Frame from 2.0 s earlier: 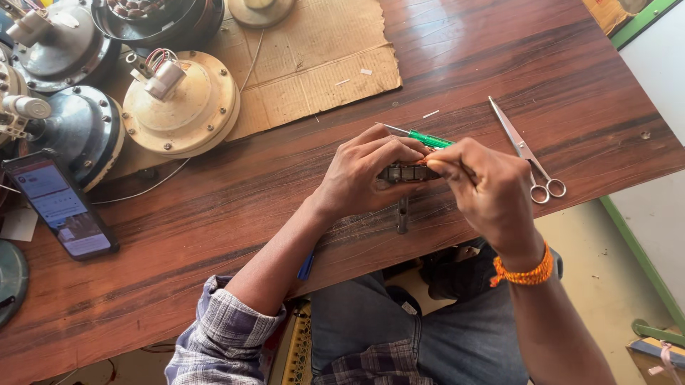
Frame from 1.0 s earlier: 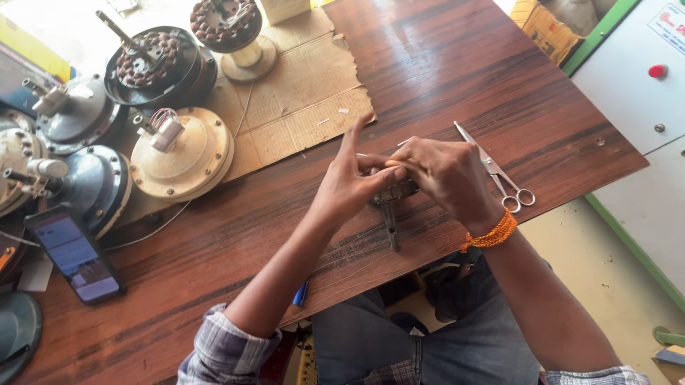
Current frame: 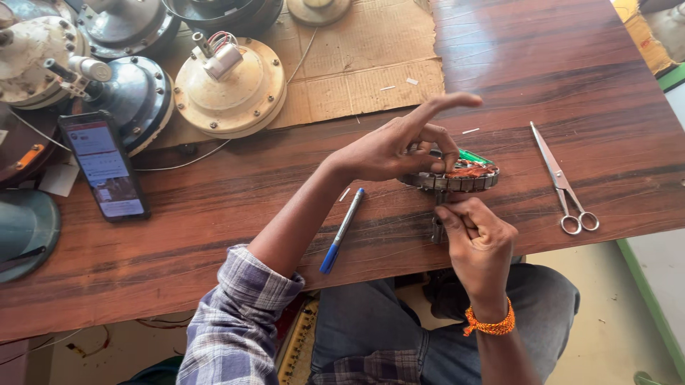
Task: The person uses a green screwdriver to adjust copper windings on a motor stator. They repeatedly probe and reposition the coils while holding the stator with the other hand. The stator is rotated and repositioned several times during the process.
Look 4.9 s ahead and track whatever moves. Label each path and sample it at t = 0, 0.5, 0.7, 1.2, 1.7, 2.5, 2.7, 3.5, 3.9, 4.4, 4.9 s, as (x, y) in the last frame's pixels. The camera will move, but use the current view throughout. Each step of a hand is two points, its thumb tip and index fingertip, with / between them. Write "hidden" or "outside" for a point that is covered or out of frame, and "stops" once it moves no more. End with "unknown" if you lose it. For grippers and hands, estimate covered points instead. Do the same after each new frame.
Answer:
motor stator with copper windings: (452, 176) (436, 167) stops
black smartphone: (104, 167) (104, 167) (104, 167) (104, 167) (104, 167) (104, 167) (104, 167) (104, 167) (104, 167) (76, 178) (104, 219)
left hand: (442, 168)/(472, 96) (158, 126)/(112, 107) (115, 139)/(14, 128) (72, 104)/outside (101, 145)/(59, 112) (82, 150)/(24, 119) (99, 149)/(42, 119) (122, 140)/(16, 114) (121, 143)/(22, 114) (126, 165)/outside (147, 216)/(93, 166)
right hand: (444, 209)/(448, 211) (456, 200)/(459, 190) (452, 198)/(451, 190) (449, 203)/(447, 200) (444, 202)/(445, 197) (448, 200)/(448, 197) (448, 198)/(449, 197) (443, 193)/(447, 196) (442, 194)/(446, 193) (434, 191)/(440, 187) (436, 189)/(441, 185)

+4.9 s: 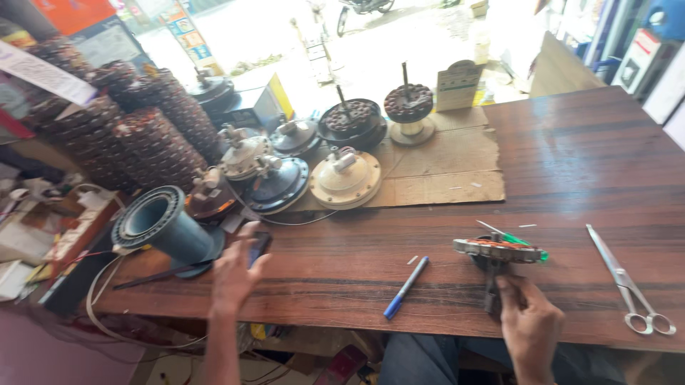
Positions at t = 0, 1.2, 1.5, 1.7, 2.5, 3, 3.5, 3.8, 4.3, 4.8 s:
motor stator with copper windings: (497, 250) (497, 250) (497, 250) (497, 250) (497, 250) (497, 259) (497, 230) (489, 225) (498, 234) (504, 238)
left hand: (275, 257)/(260, 218) outside outside outside (459, 348)/(464, 340) (485, 282)/(505, 225) (494, 236)/(484, 180) (485, 224)/(480, 195) (492, 245)/(494, 210) (501, 254)/(506, 217)
right hand: (500, 281)/(506, 280) (516, 287)/(518, 298) (550, 299)/(539, 298) (540, 302)/(539, 307) (526, 297)/(531, 292) (535, 297)/(539, 292) (565, 271)/(567, 268) (564, 282)/(565, 278) (563, 283)/(564, 281) (517, 269)/(526, 245)

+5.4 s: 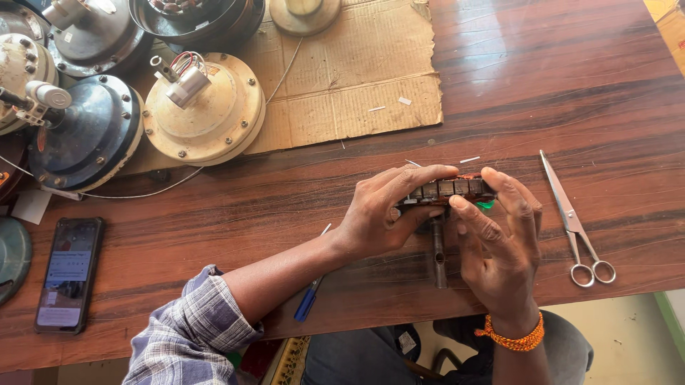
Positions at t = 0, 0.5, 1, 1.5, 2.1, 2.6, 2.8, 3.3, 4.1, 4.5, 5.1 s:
motor stator with copper windings: (445, 190) (446, 195) (442, 208) (451, 217) (452, 216) (455, 218) (457, 220) (464, 220) (466, 217) (466, 219) (457, 221)
green screwdriver: (481, 203) (481, 203) (481, 203) (452, 183) (607, 301) (531, 298) (516, 297) (505, 312) (483, 312) (552, 302) (575, 234)
left hand: (438, 214)/(451, 167) (443, 217)/(453, 173) (438, 229)/(456, 188) (426, 236)/(448, 211) (434, 245)/(459, 203) (448, 249)/(471, 210) (448, 249)/(469, 212) (460, 246)/(478, 208) (459, 237)/(486, 204) (463, 241)/(487, 207) (456, 257)/(467, 206)
right hand: (461, 217)/(454, 200) (486, 216)/(462, 204) (495, 228)/(472, 219) (485, 211)/(489, 187) (640, 321)/(682, 287) (541, 314)/(604, 293) (487, 283)/(519, 257) (475, 272)/(504, 266) (467, 272)/(488, 262) (511, 261)/(533, 259) (539, 228)/(542, 223)

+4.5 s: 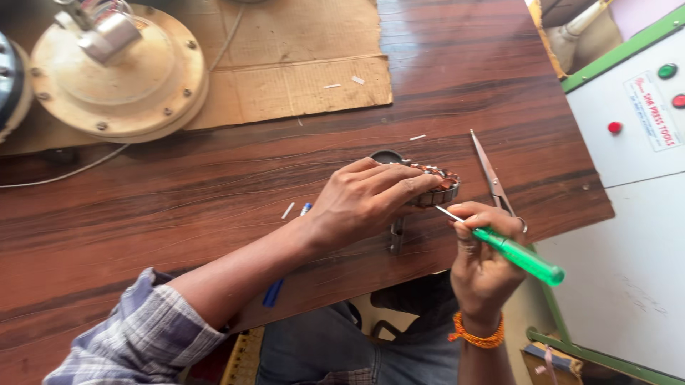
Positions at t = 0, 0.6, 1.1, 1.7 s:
motor stator with copper windings: (422, 187) (416, 188) (407, 187) (403, 186)
green screwdriver: (501, 246) (498, 196) (466, 187) (462, 182)
left hand: (418, 208)/(441, 175) (415, 222)/(426, 173) (410, 217)/(409, 177) (399, 219)/(402, 176)
right hand: (460, 220)/(475, 217) (469, 196)/(470, 191) (448, 199)/(452, 189) (445, 193)/(454, 186)

